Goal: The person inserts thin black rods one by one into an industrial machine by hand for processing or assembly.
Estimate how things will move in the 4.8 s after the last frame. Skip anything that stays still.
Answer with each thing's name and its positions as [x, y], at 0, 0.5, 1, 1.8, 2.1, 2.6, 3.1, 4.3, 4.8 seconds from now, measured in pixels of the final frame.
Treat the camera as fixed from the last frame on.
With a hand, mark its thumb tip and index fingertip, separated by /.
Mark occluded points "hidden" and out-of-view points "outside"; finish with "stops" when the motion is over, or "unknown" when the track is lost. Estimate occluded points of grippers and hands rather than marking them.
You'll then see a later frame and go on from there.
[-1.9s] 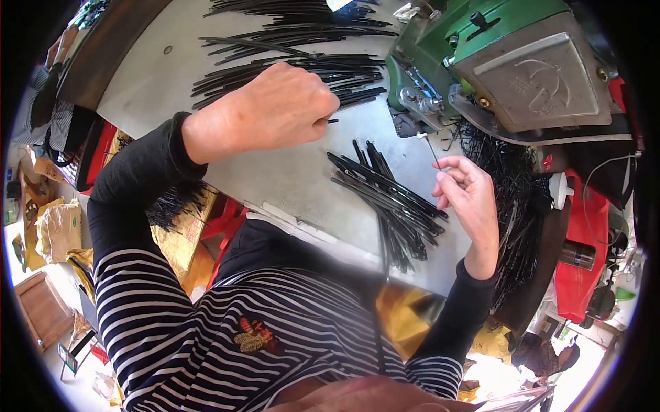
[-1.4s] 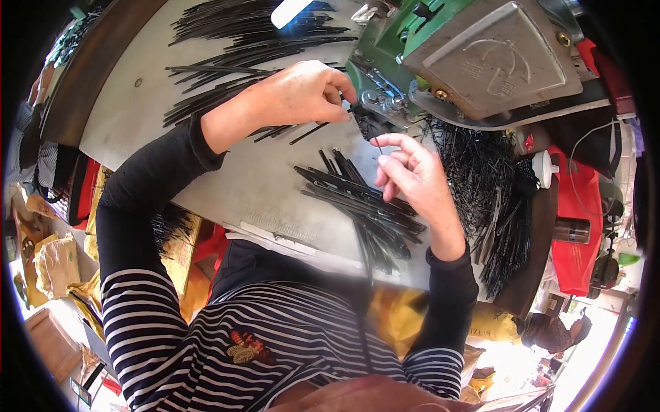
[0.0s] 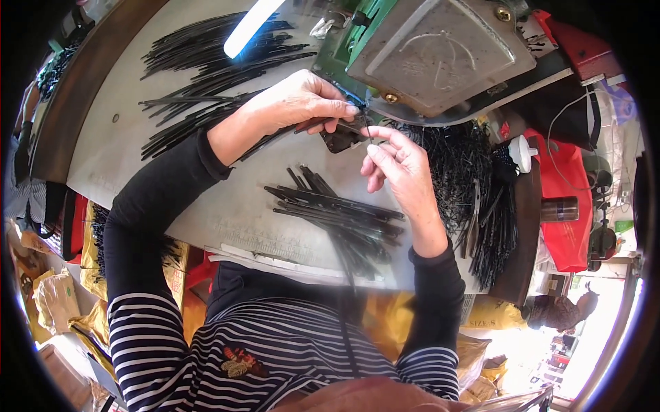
short black rod: [340, 125] [359, 140] [402, 168] [368, 191] [367, 189] [368, 189] [367, 189] [365, 190] [353, 155]
long black rod: [194, 100] [194, 100] [204, 97] [257, 150] [277, 153] [282, 150] [281, 150] [280, 141] [327, 144]
left hand: [355, 110]/[345, 122] [370, 122]/[359, 136] [260, 95]/[258, 91] [323, 116]/[315, 116] [345, 117]/[337, 127] [347, 112]/[342, 125] [347, 111]/[343, 124] [351, 109]/[340, 128] [346, 143]/[335, 149]
right hand: [373, 147]/[365, 134] [411, 133]/[403, 121] [425, 127]/[412, 123] [357, 149]/[346, 140] [354, 147]/[342, 137] [357, 145]/[344, 136] [356, 147]/[344, 138] [358, 143]/[341, 139] [347, 158]/[340, 158]

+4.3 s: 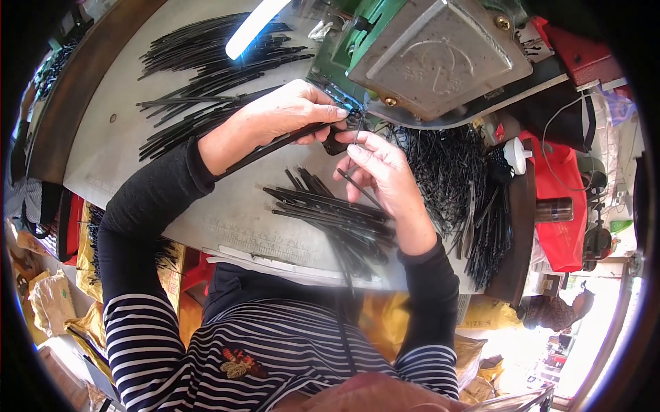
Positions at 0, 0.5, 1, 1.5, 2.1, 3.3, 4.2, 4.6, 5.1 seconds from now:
short black rod: [362, 192] [351, 157] [361, 132] [365, 114] [369, 115] hidden hidden hidden hidden
long black rod: [278, 143] [325, 146] [351, 127] [346, 107] [351, 108] [339, 200] hidden hidden hidden
thin black wire: hidden hidden hidden hidden hidden hidden [389, 140] [363, 147] [343, 158]
short black rod: hidden hidden hidden hidden hidden hidden hidden [271, 139] [283, 130]
left hand: [349, 112]/[338, 130] [344, 145]/[332, 151] [344, 128]/[327, 135] [344, 102]/[331, 117] [343, 102]/[332, 116] [277, 124]/[275, 115] [282, 123]/[275, 119] [285, 116]/[283, 111] [294, 120]/[288, 115]
right hand: [355, 145]/[339, 141] [345, 161]/[337, 160] [393, 131]/[376, 124] [407, 125]/[393, 120] [404, 125]/[391, 121] [421, 164]/[423, 161] [396, 160]/[394, 153] [369, 158]/[370, 148] [344, 162]/[338, 155]

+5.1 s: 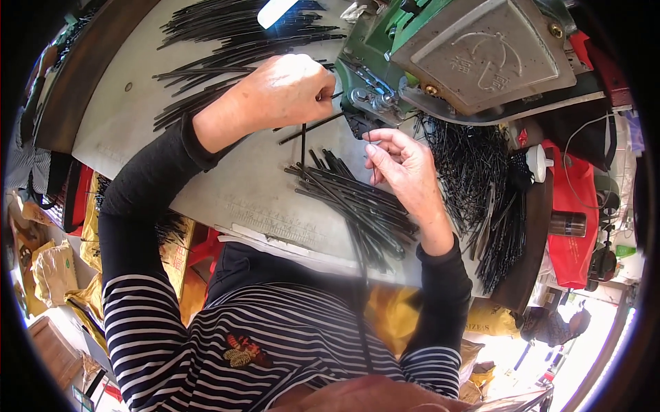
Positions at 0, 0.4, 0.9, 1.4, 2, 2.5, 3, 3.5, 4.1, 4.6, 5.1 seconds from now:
thin black wire: [370, 144] [366, 130] [383, 124] [391, 115] hidden hidden [389, 115] [392, 109] [387, 118] hidden hidden
short black rod: [309, 109] [326, 117] [339, 113] [365, 107] [379, 154] [419, 162] [387, 181] [388, 178] [389, 183] [367, 150] [388, 122]
long black rod: hidden hidden hidden [212, 71] [212, 71] [235, 67] [299, 133] [303, 135] [304, 122] [331, 130] [376, 116]
left hand: [322, 99]/[316, 94] [357, 107]/[354, 113] [373, 104]/[369, 113] [385, 94]/[371, 107] [374, 131]/[363, 132] [255, 64]/[257, 59] [367, 108]/[357, 118] [372, 103]/[365, 115] [374, 100]/[366, 116] [376, 116]/[366, 122] [370, 125]/[349, 133]
right hand: [371, 148]/[365, 140] [370, 145]/[361, 138] [384, 137]/[374, 129] [394, 125]/[384, 119] [433, 122]/[422, 114] [438, 119]/[423, 113] [382, 130]/[366, 127] [384, 127]/[368, 124] [384, 128]/[367, 125] [360, 160]/[347, 160] [419, 123]/[403, 115]

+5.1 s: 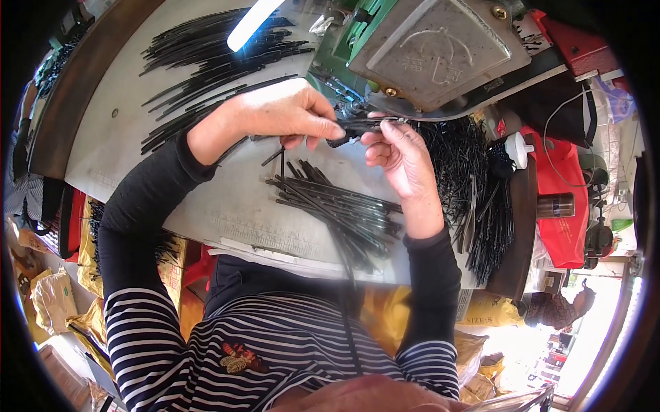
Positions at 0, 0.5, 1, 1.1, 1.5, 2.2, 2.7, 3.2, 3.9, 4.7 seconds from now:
short black rod: [359, 128] [372, 108] [372, 108] [373, 109] [379, 121] hidden hidden hidden hidden hidden
long black rod: [346, 124] [349, 100] [350, 101] [350, 101] [357, 114] [336, 175] stops
short black rod: [283, 163] [283, 163] [283, 163] [283, 163] [283, 163] [289, 132] [291, 156] [306, 152] [319, 120] [327, 117]
thin black wire: hidden hidden hidden hidden hidden [419, 136] [400, 136] [381, 130] [359, 132] [357, 126]
left hand: [341, 133]/[323, 142] [340, 97]/[327, 112] [341, 99]/[327, 115] [342, 100]/[325, 116] [345, 114]/[333, 128] [280, 136]/[271, 129] [311, 132]/[320, 124] [326, 128]/[340, 112] [319, 128]/[308, 126] [328, 124]/[325, 127]
right hand: [390, 125]/[373, 120] [409, 118]/[393, 112] [408, 118]/[393, 113] [406, 119]/[391, 114] [426, 116]/[413, 107] [427, 149]/[431, 146] [409, 145]/[412, 146] [385, 143]/[387, 136] [362, 146]/[357, 139] [361, 140]/[353, 134]

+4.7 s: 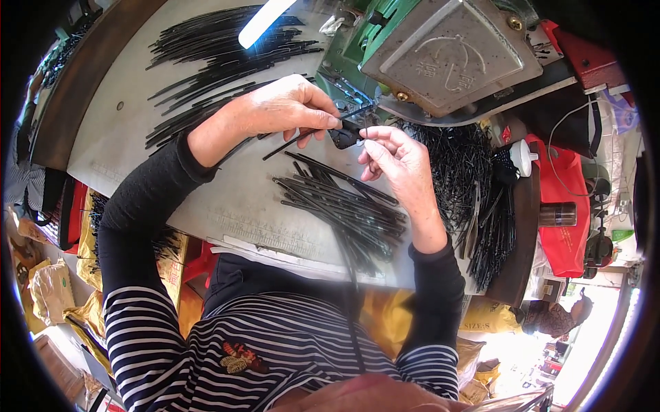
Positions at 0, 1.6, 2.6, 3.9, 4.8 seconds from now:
short black rod: [338, 118] [338, 119] [380, 159] [369, 187] [375, 186]
long black rod: hidden hidden [212, 81] [293, 110] [300, 116]
left hand: [338, 125]/[334, 128] [340, 110]/[337, 120] [251, 56]/[240, 53] [285, 113]/[284, 101] [293, 121]/[294, 108]
right hand: [369, 143]/[362, 136] [375, 136]/[366, 130] [417, 126]/[404, 121] [362, 140]/[350, 142] [368, 138]/[354, 140]

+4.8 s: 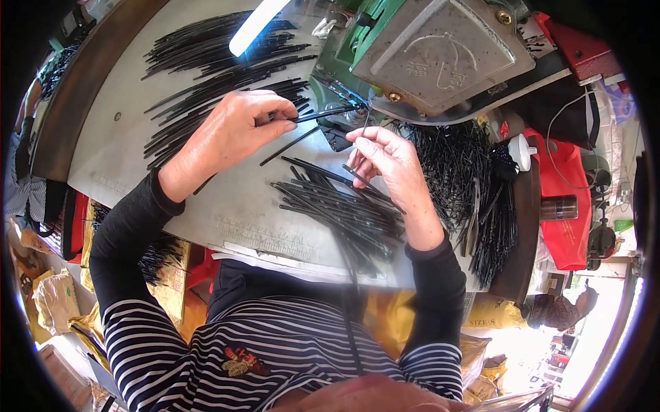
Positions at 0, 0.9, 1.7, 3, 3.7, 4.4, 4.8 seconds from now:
short black rod: [371, 187] [370, 188] [334, 173] [375, 114] hidden hidden hidden
short black rod: [290, 145] [290, 145] [290, 145] [290, 145] [290, 145] [288, 151] [319, 115]
long black rod: [294, 121] [296, 128] [302, 135] [350, 105] [341, 178] stops
thin black wire: hidden hidden hidden hidden [409, 140] [378, 143] [364, 151]
left hand: [287, 126]/[288, 113] [297, 131]/[294, 144] [304, 141]/[303, 149] [344, 99]/[335, 114] [322, 150]/[312, 135] [320, 137]/[316, 130] [327, 111]/[328, 101]
right hand: [362, 139]/[349, 142] [362, 139]/[349, 143] [335, 175]/[319, 175] [405, 121]/[391, 117] [419, 134]/[413, 129] [386, 154]/[387, 146] [362, 156]/[363, 153]

